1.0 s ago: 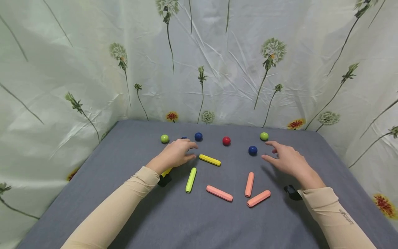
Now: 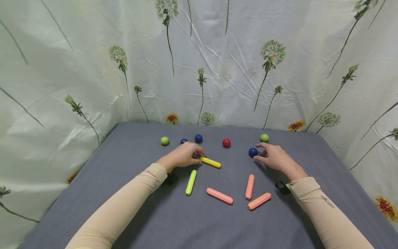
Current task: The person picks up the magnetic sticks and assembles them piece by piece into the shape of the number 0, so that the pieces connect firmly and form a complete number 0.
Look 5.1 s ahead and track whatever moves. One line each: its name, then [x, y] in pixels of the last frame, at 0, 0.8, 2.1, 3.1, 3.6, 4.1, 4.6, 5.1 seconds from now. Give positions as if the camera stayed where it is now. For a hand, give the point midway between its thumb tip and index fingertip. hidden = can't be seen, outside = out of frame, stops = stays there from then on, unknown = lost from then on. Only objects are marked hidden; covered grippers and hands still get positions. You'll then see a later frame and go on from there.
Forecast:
yellow magnetic stick: [210, 162] [210, 162] [214, 154] [220, 150] [221, 151] stops
blue magnetic ball: [253, 152] [253, 153] [248, 152] [239, 155] stops
left hand: [202, 161] [203, 161] [206, 155] [212, 151] [213, 152] stops
right hand: [255, 153] [254, 154] [246, 152] [237, 156] stops

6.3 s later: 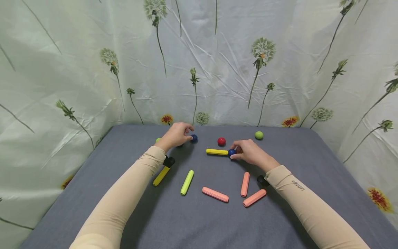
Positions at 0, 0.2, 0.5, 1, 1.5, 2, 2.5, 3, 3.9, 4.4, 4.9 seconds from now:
blue magnetic ball: [194, 138] [194, 138] [194, 138] [194, 138] [194, 138] [194, 138] [195, 140] [197, 145] [198, 150] [202, 151] [202, 151]
left hand: [192, 135] [192, 135] [193, 134] [194, 136] [195, 138] [195, 138] [195, 141] [197, 146] [199, 151] [202, 152] [203, 153]

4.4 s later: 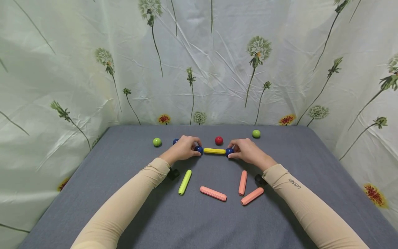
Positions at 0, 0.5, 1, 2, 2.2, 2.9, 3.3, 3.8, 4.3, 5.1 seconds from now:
left hand: [199, 151] [200, 152] [200, 152] [199, 151] [198, 151] [190, 154] [185, 166] [183, 178] [183, 183] [183, 186]
right hand: [228, 154] [228, 154] [227, 153] [228, 153] [228, 153] [224, 150] [217, 150] [208, 151] [199, 150] [194, 152]

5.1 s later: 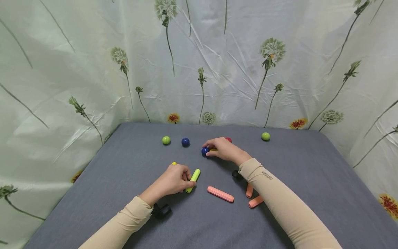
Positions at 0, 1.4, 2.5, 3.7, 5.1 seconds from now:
lime green magnetic stick: [193, 181] [196, 172] [200, 166] stops
left hand: [191, 185] [195, 175] [199, 169] [200, 167] [202, 167]

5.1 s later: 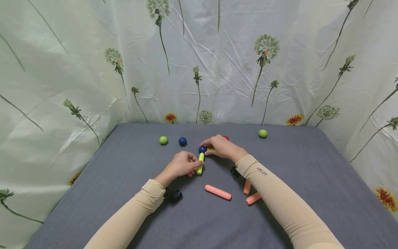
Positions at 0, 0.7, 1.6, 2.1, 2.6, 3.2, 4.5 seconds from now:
left hand: [199, 166] [185, 150] [183, 140] [184, 140] [184, 141] [184, 142] [183, 147]

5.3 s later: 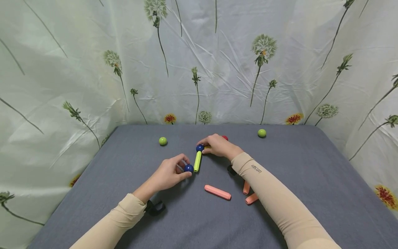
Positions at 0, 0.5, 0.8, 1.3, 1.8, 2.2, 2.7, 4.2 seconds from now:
blue magnetic ball: [188, 169] [193, 175] [194, 175] stops
left hand: [188, 171] [192, 177] [192, 177] stops
right hand: [197, 149] [198, 149] [198, 149] [198, 149] [200, 146] [209, 150] [216, 175] [211, 200]

